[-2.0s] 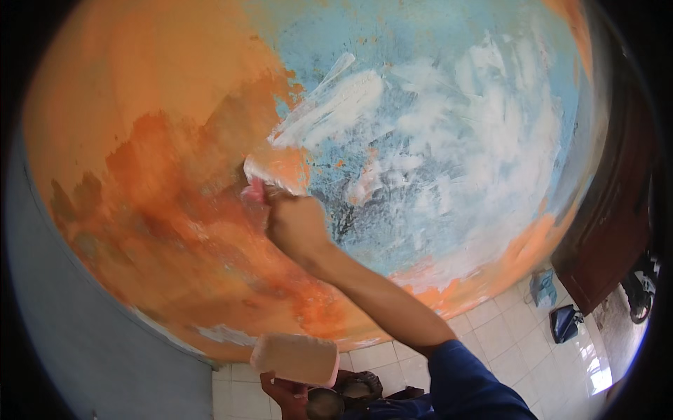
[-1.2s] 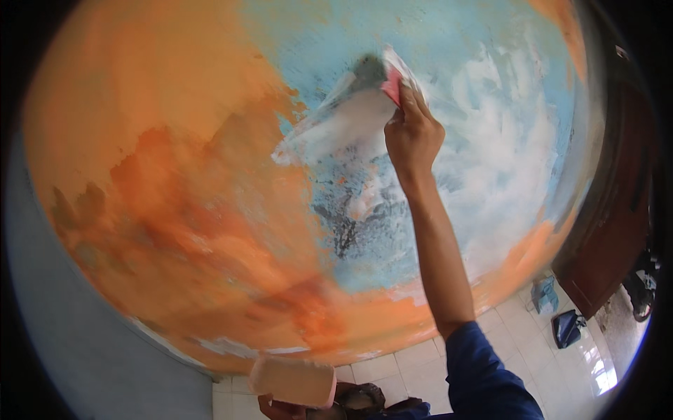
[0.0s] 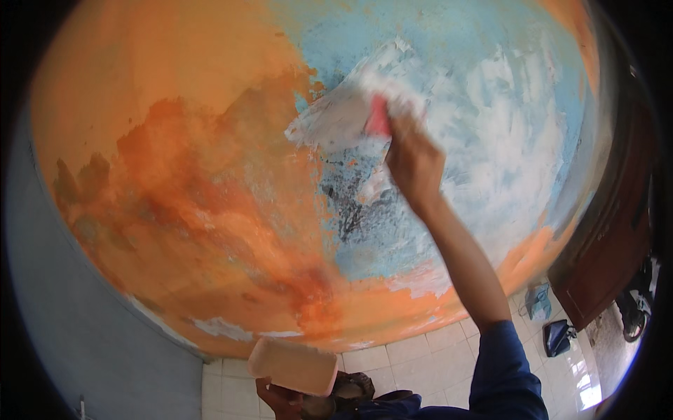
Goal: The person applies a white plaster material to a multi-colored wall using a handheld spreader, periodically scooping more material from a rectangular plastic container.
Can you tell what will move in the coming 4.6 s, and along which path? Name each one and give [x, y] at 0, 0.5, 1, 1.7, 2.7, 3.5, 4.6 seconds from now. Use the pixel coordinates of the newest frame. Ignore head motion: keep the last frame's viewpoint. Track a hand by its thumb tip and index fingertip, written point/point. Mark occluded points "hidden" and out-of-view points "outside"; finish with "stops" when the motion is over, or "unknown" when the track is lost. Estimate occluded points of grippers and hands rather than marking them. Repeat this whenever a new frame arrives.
red plastic spreader: [385, 109] [349, 192] [348, 225] [258, 163] [320, 202] [450, 142] [343, 190]
rectangular plastic plaster container: [293, 366] [290, 368] [305, 360] [287, 367] [279, 374] [288, 370] [291, 376]
left hand: [265, 375]/[278, 355] [258, 375]/[273, 355] [273, 369]/[287, 350] [258, 376]/[270, 356] [254, 384]/[261, 369] [260, 379]/[272, 361] [261, 384]/[272, 367]
right hand: [400, 139]/[388, 109] [377, 210]/[355, 192] [358, 251]/[345, 235] [269, 185]/[264, 166] [316, 229]/[315, 207] [454, 153]/[457, 153] [361, 204]/[362, 198]

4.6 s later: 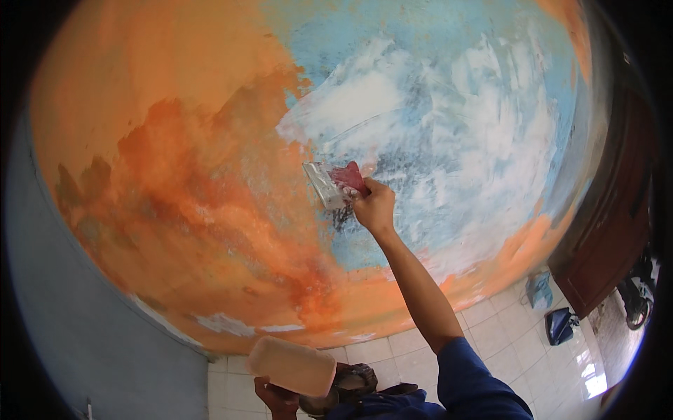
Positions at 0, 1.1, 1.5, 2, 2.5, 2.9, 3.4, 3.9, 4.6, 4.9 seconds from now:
red plastic spreader: [336, 182] [334, 253] [337, 129] [342, 61] [362, 181] [380, 230] [391, 108] [412, 45] [429, 71] [411, 259]
rectangular plastic plaster container: [292, 366] [296, 369] [298, 371] [299, 368] [294, 373] [314, 361] [324, 359] [339, 354] stops
left hand: [263, 374]/[274, 358] [267, 377]/[276, 358] [268, 377]/[278, 360] [264, 373]/[278, 356] [265, 376]/[278, 357] [282, 367]/[296, 350] [294, 363]/[302, 350] [311, 364]/[315, 347] [306, 363]/[322, 344] [313, 359]/[326, 343]
right hand: [354, 194]/[355, 189] [351, 261]/[342, 252] [353, 159]/[341, 143] [365, 103]/[348, 84] [390, 195]/[377, 184] [392, 241]/[385, 225] [410, 135]/[399, 120] [439, 79]/[425, 65] [451, 107]/[439, 95] [430, 261]/[419, 253]

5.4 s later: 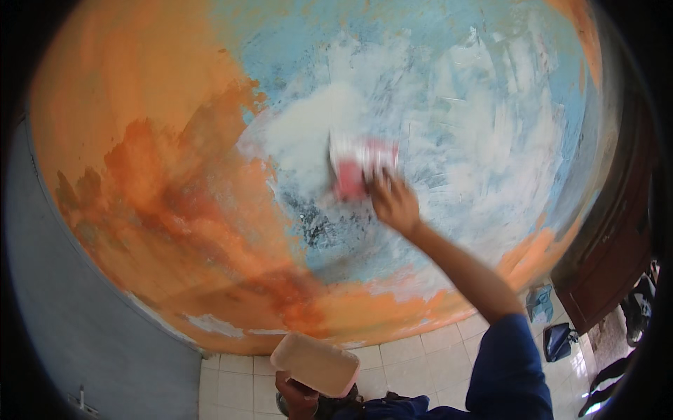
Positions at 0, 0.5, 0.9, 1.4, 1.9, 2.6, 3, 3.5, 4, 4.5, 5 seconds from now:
red plastic spreader: [361, 167] [392, 114] [366, 285] [369, 169] [359, 247] [353, 272] [350, 218] [363, 219] [376, 144] [379, 256] [401, 235]
rectangular plastic plaster container: [314, 364] [310, 370] [306, 373] [309, 368] [312, 372] [312, 374] [305, 370] [312, 370] [316, 368] [316, 375] [308, 379]
left hand: [287, 368]/[300, 351] [280, 372]/[293, 361] [276, 376]/[293, 358] [280, 370]/[295, 358] [282, 374]/[297, 359] [281, 376]/[298, 363] [274, 373]/[290, 357] [282, 374]/[297, 358] [302, 375]/[293, 365] [285, 380]/[300, 366] [278, 383]/[294, 369]
right hand: [382, 190]/[376, 177] [413, 154]/[405, 137] [384, 286]/[376, 283] [395, 173]/[391, 169] [378, 246]/[379, 244] [375, 270]/[373, 270] [375, 221]/[372, 215] [386, 221]/[382, 218] [404, 153]/[401, 150] [392, 265]/[392, 250] [397, 252]/[401, 242]

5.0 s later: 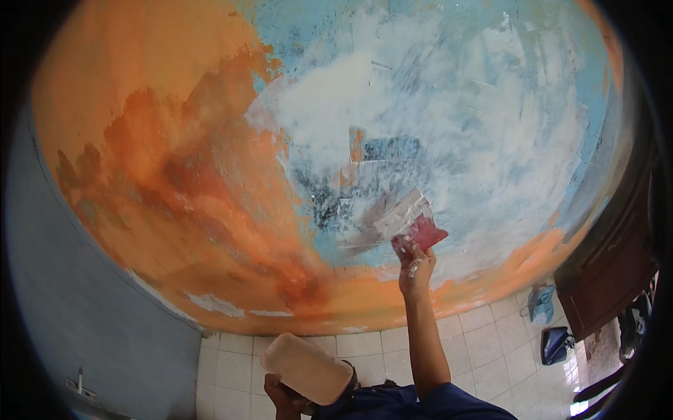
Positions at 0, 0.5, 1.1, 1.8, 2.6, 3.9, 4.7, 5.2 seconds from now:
red plastic spreader: [411, 223] [440, 181] [375, 242] [366, 255] [375, 155] [448, 65] [403, 125] [371, 280]
left hand: [276, 373]/[293, 358] [270, 370]/[289, 355] [268, 362]/[287, 348] [264, 370]/[282, 353] [269, 362]/[289, 349] [269, 358]/[287, 344] [270, 359]/[287, 346] [279, 361]/[297, 348]
right hand: [407, 240]/[411, 230] [428, 213]/[435, 193] [384, 259]/[373, 240] [385, 266]/[372, 252] [395, 194]/[377, 172] [470, 82]/[462, 78] [428, 132]/[415, 124] [383, 278]/[379, 268]

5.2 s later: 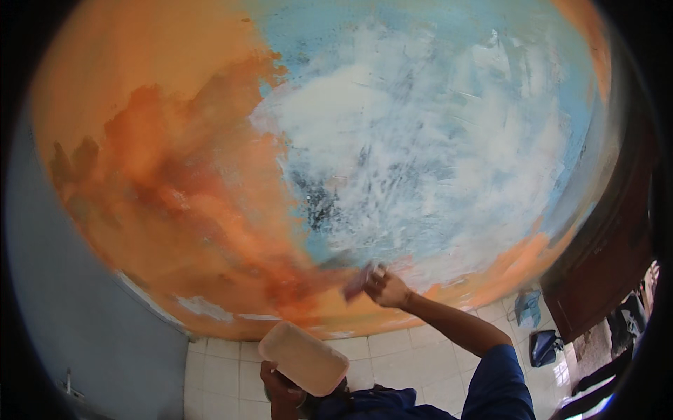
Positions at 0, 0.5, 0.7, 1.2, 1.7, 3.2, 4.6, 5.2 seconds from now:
red plastic spreader: [360, 281] [381, 12] [340, 231] [374, 4] [344, 288] [322, 208] [311, 227] [311, 228]
rectangular plastic plaster container: [304, 359] [294, 361] [294, 363] [278, 363] [280, 365] [290, 368] [279, 374] [273, 373]
left hand: [271, 361]/[288, 348] [265, 363]/[276, 350] [264, 366]/[277, 352] [250, 364]/[264, 347] [251, 364]/[266, 351] [258, 367]/[274, 354] [249, 372]/[267, 360] [244, 370]/[261, 359]
right hand: [371, 279]/[367, 270] [413, 47]/[408, 53] [358, 253]/[348, 241] [391, 12]/[377, 9] [358, 284]/[355, 281] [337, 239]/[334, 231] [326, 249]/[320, 238] [319, 248]/[313, 235]

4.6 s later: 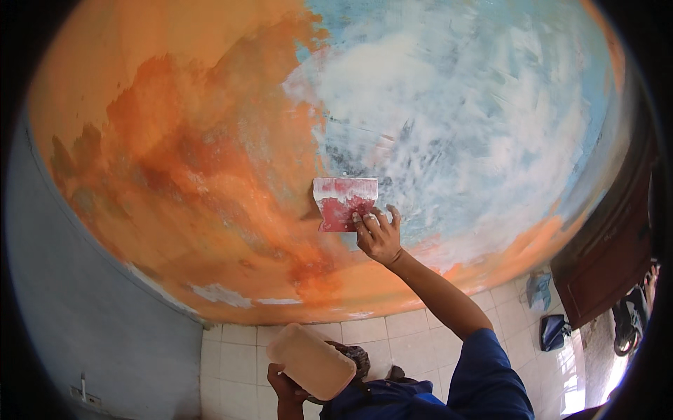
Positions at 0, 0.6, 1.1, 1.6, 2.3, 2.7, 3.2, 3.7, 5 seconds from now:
red plastic spreader: [346, 204] [343, 204] [337, 245] [351, 236] [354, 235] [349, 221] [358, 253] [381, 306] [330, 340]
rectangular plastic plaster container: [311, 361] [304, 361] [298, 371] [304, 362] [299, 358] [296, 357] [297, 355] [318, 362] [325, 336]
left hand: [280, 362]/[297, 347] [274, 360]/[290, 346] [267, 373]/[283, 358] [271, 365]/[290, 351] [267, 362]/[283, 346] [264, 363]/[280, 347] [264, 358]/[282, 342] [286, 358]/[303, 346] [298, 351]/[318, 330]
right hand: [362, 227]/[357, 215] [351, 225]/[346, 212] [361, 261]/[347, 247] [351, 249]/[347, 235] [357, 249]/[352, 233] [368, 241]/[354, 224] [365, 267]/[360, 254] [394, 307]/[386, 302] [356, 365]/[349, 347]

